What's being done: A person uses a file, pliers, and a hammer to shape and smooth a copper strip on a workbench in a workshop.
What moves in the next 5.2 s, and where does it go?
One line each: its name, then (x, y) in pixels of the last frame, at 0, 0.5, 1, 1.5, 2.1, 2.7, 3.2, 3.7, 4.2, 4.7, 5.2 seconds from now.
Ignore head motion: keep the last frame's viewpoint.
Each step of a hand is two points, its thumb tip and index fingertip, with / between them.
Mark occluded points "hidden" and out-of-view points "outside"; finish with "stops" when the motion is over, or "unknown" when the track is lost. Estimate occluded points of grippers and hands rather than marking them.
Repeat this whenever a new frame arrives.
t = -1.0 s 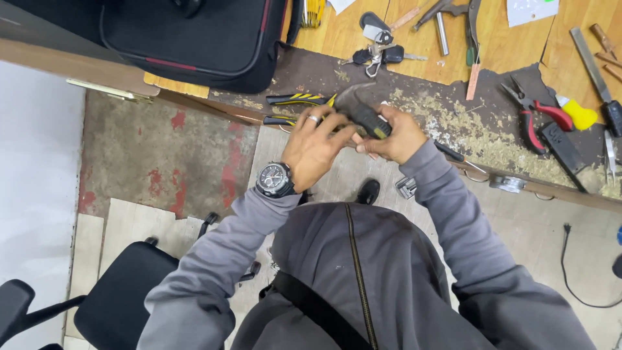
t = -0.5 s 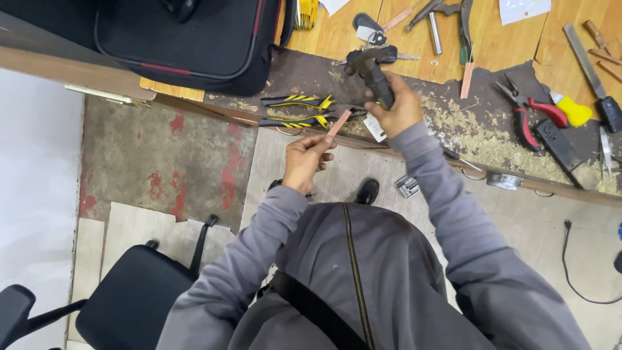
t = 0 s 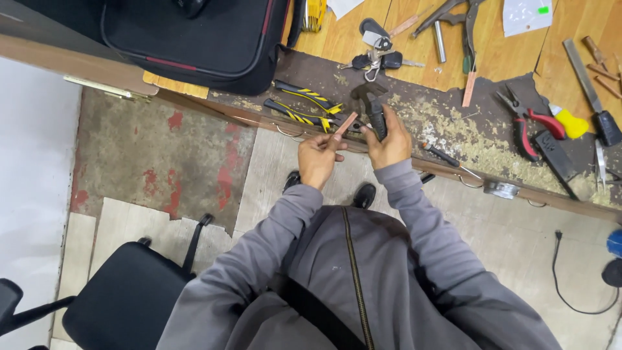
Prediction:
claw hammer with black handle: (373, 107) (356, 128) (385, 113) (375, 118) (380, 117) (359, 108) (365, 127) (394, 112) (390, 105) (389, 109) (360, 99)
flat copper strip: (344, 126) (338, 130) (341, 123) (339, 125) (341, 119) (342, 120) (346, 117) (345, 112) (348, 115) (341, 124) (342, 130)
left hand: (338, 137)/(341, 138) (337, 133)/(341, 136) (338, 132)/(341, 137) (334, 136)/(337, 140) (338, 134)/(343, 134) (340, 134)/(340, 135) (341, 131)/(342, 136) (341, 130)/(344, 136) (343, 131)/(344, 136) (330, 132)/(329, 137) (334, 142)/(334, 144)
right hand: (365, 128)/(382, 105) (362, 149)/(365, 129) (381, 142)/(392, 114) (379, 144)/(386, 120) (384, 143)/(393, 120) (352, 127)/(365, 99) (369, 148)/(373, 133) (394, 141)/(402, 116) (382, 120)/(399, 97) (388, 127)/(401, 110) (360, 122)/(370, 104)

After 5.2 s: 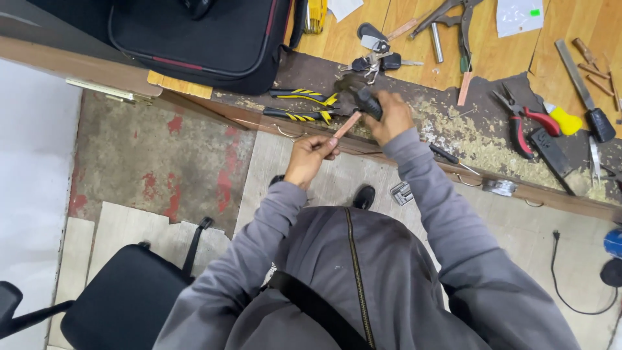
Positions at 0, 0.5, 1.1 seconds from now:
claw hammer with black handle: (363, 97) (380, 109) (359, 123)
right hand: (362, 119)/(373, 102) (370, 128)/(386, 111) (363, 141)/(366, 121)

